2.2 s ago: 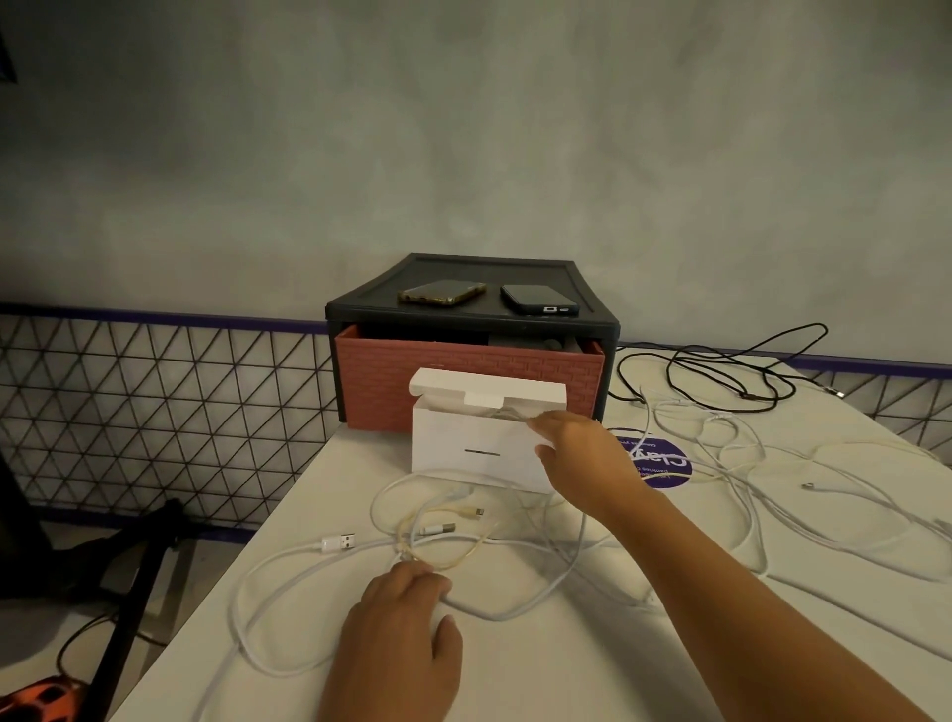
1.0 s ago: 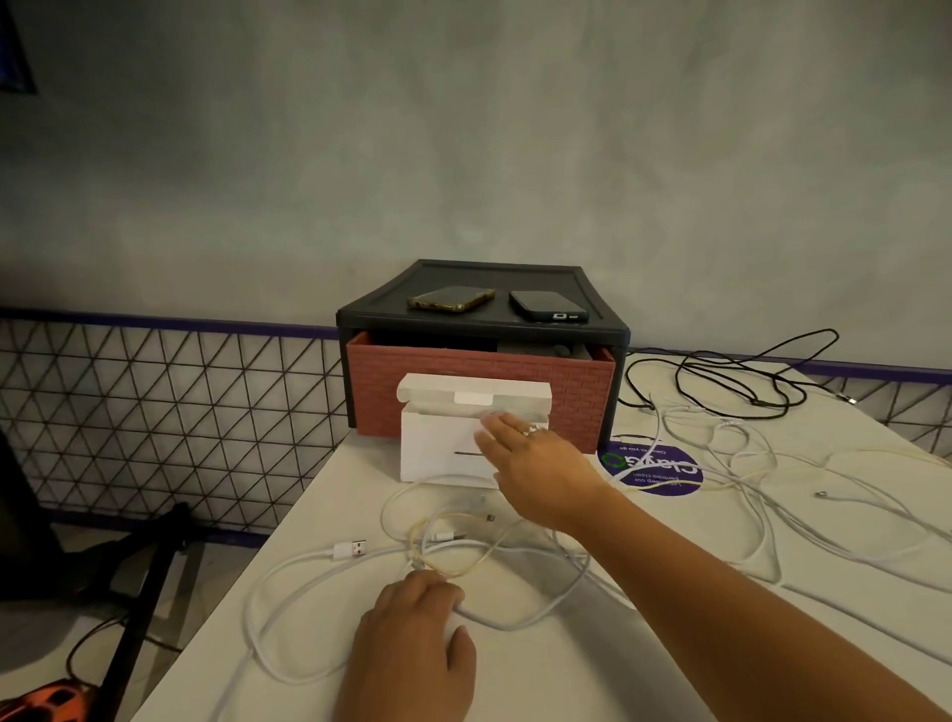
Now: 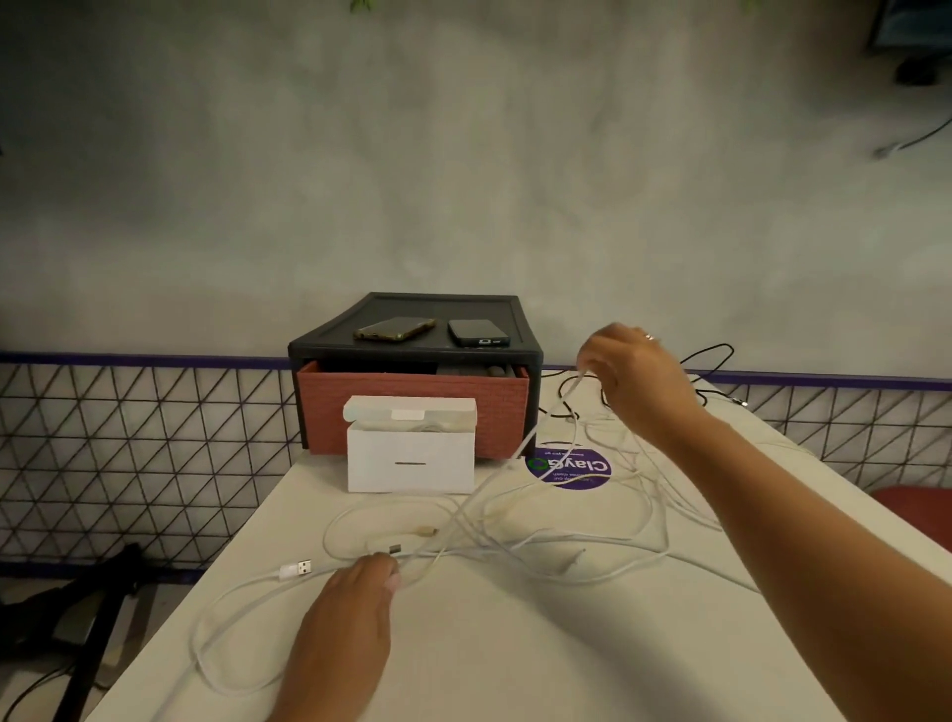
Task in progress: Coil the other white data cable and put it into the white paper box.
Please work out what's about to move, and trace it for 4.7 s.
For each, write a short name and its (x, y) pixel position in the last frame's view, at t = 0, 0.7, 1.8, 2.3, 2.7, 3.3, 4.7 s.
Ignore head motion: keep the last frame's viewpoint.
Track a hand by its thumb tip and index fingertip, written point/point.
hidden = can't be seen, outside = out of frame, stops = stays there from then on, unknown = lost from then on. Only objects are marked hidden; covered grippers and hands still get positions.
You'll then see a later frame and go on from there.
white data cable: (558, 399) (679, 384) (773, 352) (528, 500) (544, 335) (565, 295) (581, 344)
left hand: (391, 577)/(392, 586) (382, 584)/(386, 585) (387, 573)/(397, 571) (426, 442)/(453, 458) (485, 367)/(509, 373) (473, 304)/(490, 310) (573, 329)/(582, 373)
right hand: (603, 361)/(580, 363) (762, 347)/(743, 351) (837, 292)/(827, 264) (746, 419)/(719, 387) (565, 386)/(558, 358) (599, 355)/(598, 358) (575, 345)/(566, 342)

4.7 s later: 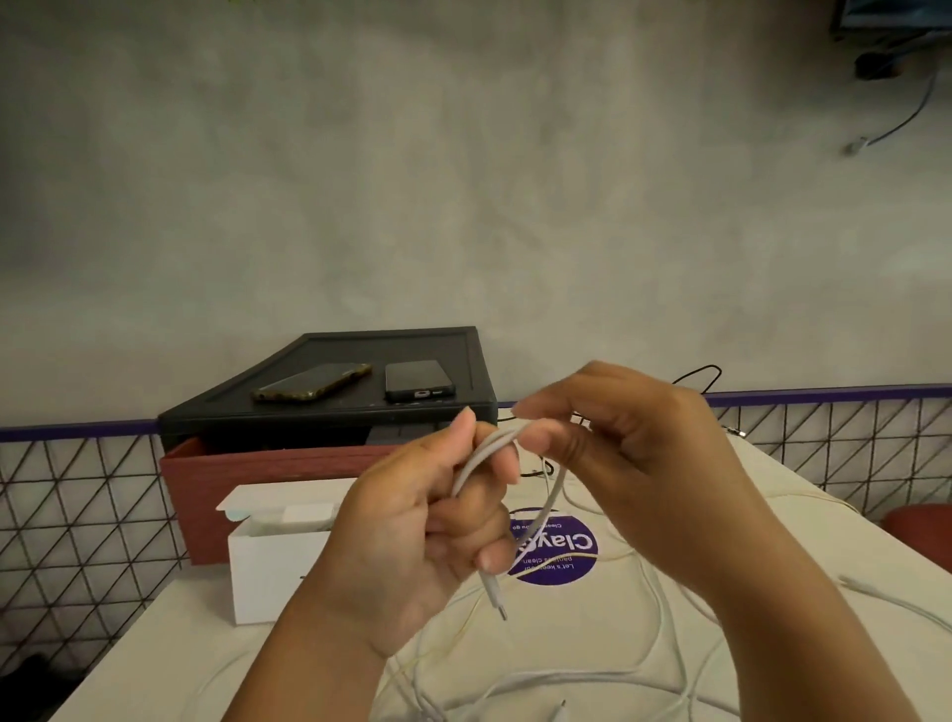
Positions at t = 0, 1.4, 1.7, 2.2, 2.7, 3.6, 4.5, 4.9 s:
white data cable: (513, 439) (540, 451) (534, 448) (458, 419) (350, 397) (530, 458) (376, 394) (334, 393)
left hand: (499, 407)/(525, 480) (495, 449)/(551, 471) (479, 450)/(537, 460) (417, 381)/(474, 375) (293, 396)/(335, 379) (512, 442)/(562, 478) (328, 356)/(405, 358) (275, 356)/(346, 331)
right hand: (513, 425)/(500, 416) (554, 383)/(543, 417) (554, 385)/(539, 412) (576, 410)/(556, 405) (597, 482)/(594, 510) (556, 404)/(550, 426) (673, 458)/(641, 448) (647, 456)/(629, 454)

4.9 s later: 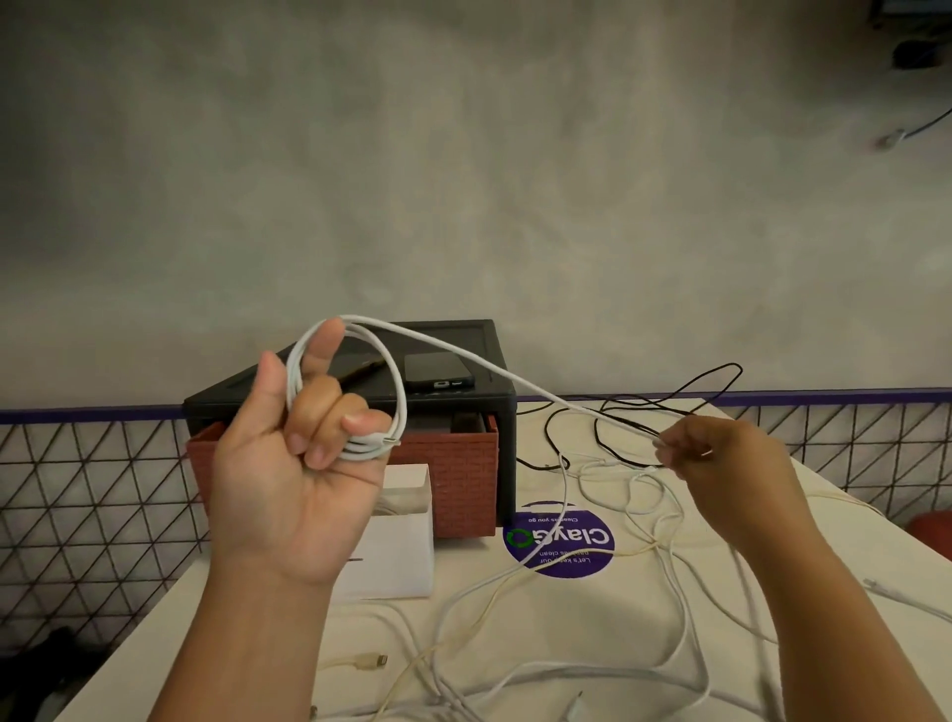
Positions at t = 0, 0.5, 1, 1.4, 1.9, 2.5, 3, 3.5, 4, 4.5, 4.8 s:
white data cable: (360, 380) (388, 387) (323, 415) (405, 411) (482, 434) (415, 440) (350, 435) (381, 417) (389, 387) (453, 413) (458, 414)
left hand: (307, 341)/(375, 317) (341, 386)/(407, 363) (289, 375)/(296, 345) (437, 422)/(458, 398) (454, 412)/(480, 466) (372, 382)/(368, 445) (304, 386)/(293, 439) (330, 370)/(333, 418) (338, 371)/(357, 400) (384, 384)/(410, 403) (386, 381)/(413, 415)
right hand: (670, 451)/(652, 449) (701, 453)/(674, 452) (533, 653)/(507, 649) (507, 619)/(508, 641) (565, 410)/(558, 425) (508, 485)/(464, 393) (544, 428)/(532, 427) (558, 469)/(555, 490) (530, 480)/(528, 497) (557, 402)/(553, 414) (562, 402)/(554, 411)

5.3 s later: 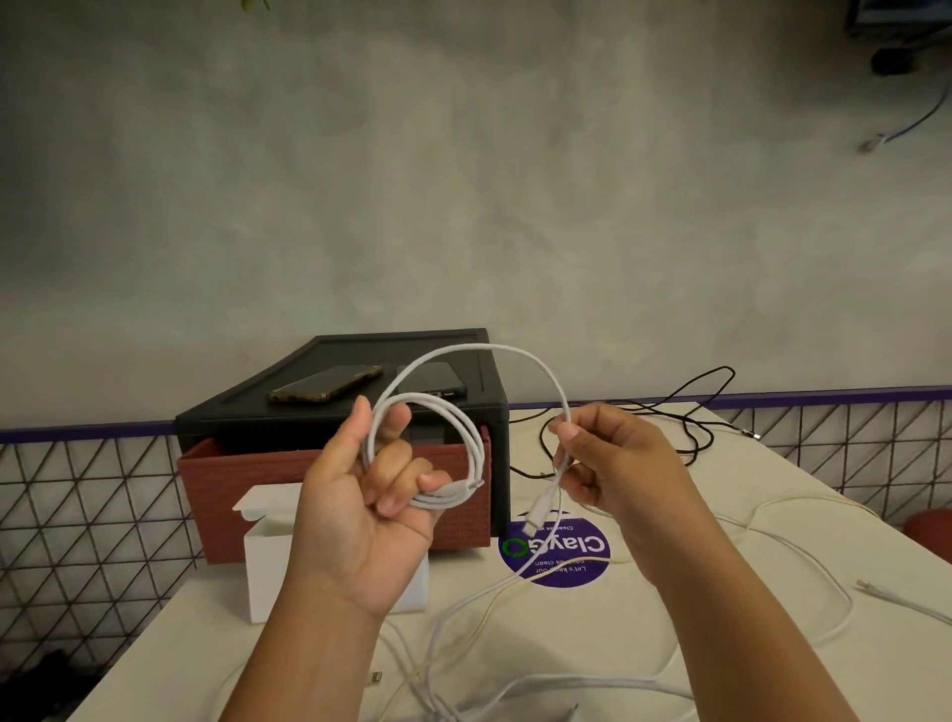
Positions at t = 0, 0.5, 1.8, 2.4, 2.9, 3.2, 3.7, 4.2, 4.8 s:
white data cable: (431, 439) (462, 437) (462, 431) (491, 435) (389, 416) (400, 418) (412, 424) (412, 431) (448, 444)
left hand: (369, 397)/(409, 417) (403, 400)/(418, 430) (393, 399)/(422, 434) (429, 413)/(463, 454) (314, 390)/(353, 409) (323, 394)/(349, 419) (343, 387)/(349, 474) (352, 392)/(396, 409) (384, 398)/(454, 426)
right hand: (554, 423)/(544, 436) (555, 432)/(542, 436) (538, 421)/(534, 421) (452, 470)/(458, 426) (448, 562)/(430, 440) (541, 477)/(480, 480) (582, 418)/(519, 400) (580, 428)/(531, 431) (617, 448)/(574, 453)

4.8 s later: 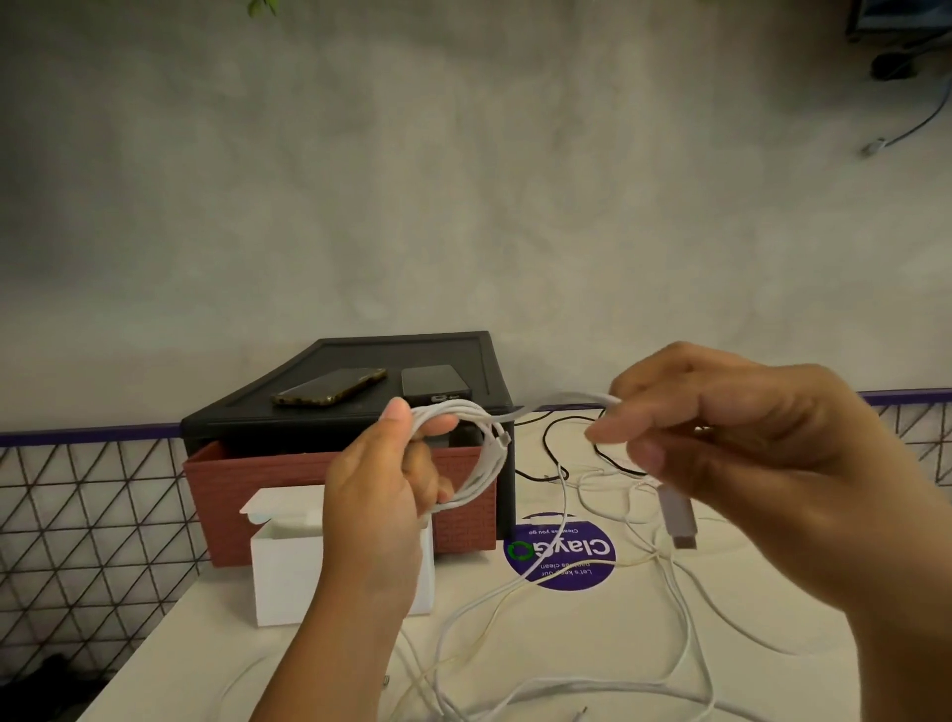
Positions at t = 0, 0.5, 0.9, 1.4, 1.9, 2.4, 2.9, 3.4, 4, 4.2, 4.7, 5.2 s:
white data cable: (461, 447) (493, 434) (499, 408) (533, 418) (463, 412) (457, 409) (492, 406) (515, 459) (585, 614) (586, 626) (582, 629) (580, 631)
left hand: (394, 400)/(465, 428) (418, 400)/(484, 401) (427, 405)/(470, 404) (480, 412)/(528, 446) (383, 397)/(431, 411) (383, 393)/(432, 447) (452, 419)/(503, 459) (491, 460)/(464, 413) (557, 588)/(556, 575) (558, 608)/(553, 601) (560, 611)/(544, 580) (569, 630)/(548, 618)
right hand: (634, 451)/(593, 456) (550, 444)/(544, 414) (537, 429)/(521, 375) (520, 456)/(528, 435) (509, 530)/(469, 471) (499, 479)/(487, 476) (500, 435)/(506, 396) (538, 449)/(522, 433) (598, 596)/(591, 592) (597, 591)/(584, 584) (600, 584)/(590, 574) (618, 587)/(613, 585)

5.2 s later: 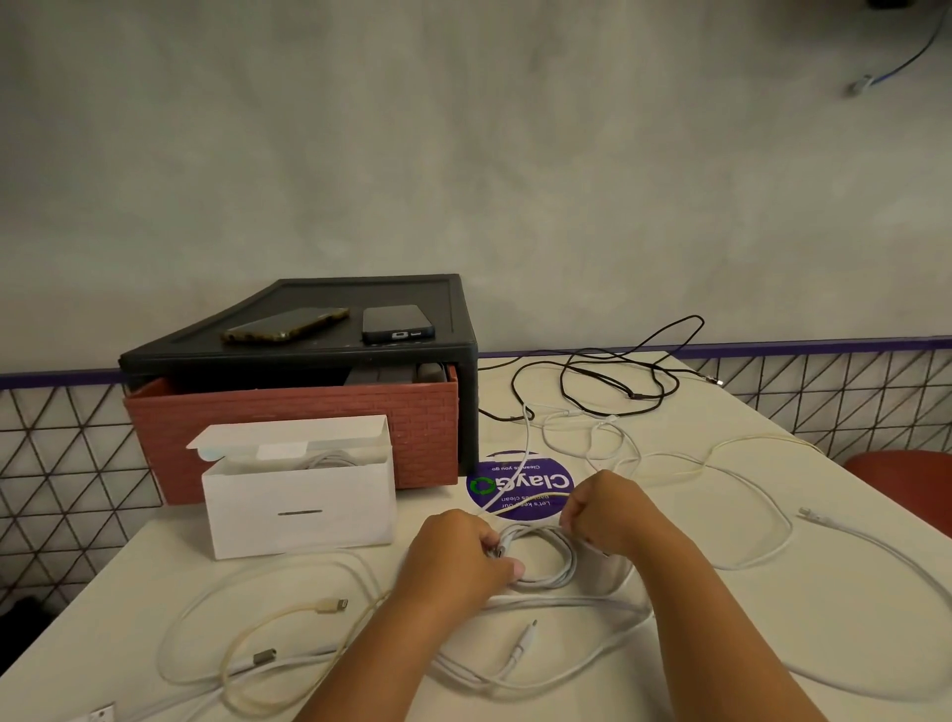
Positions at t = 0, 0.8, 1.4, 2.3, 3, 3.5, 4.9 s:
white paper box: (299, 493) (299, 493) (299, 493) (305, 492) (357, 488) (361, 474) (450, 496)
white data cable: (534, 555) (534, 556) (528, 555) (528, 555) (528, 555) (529, 558) (415, 444)
left hand: (523, 555)/(505, 545) (528, 549)/(498, 512) (431, 425)/(418, 408) (241, 463)/(238, 457) (287, 481)/(285, 430) (299, 468)/(297, 404) (399, 484)/(409, 379)
right hand: (573, 516)/(569, 515) (569, 507)/(566, 515) (544, 469)/(536, 476) (373, 510)/(392, 448) (532, 474)/(519, 479) (561, 546)/(572, 543) (448, 434)/(450, 419)

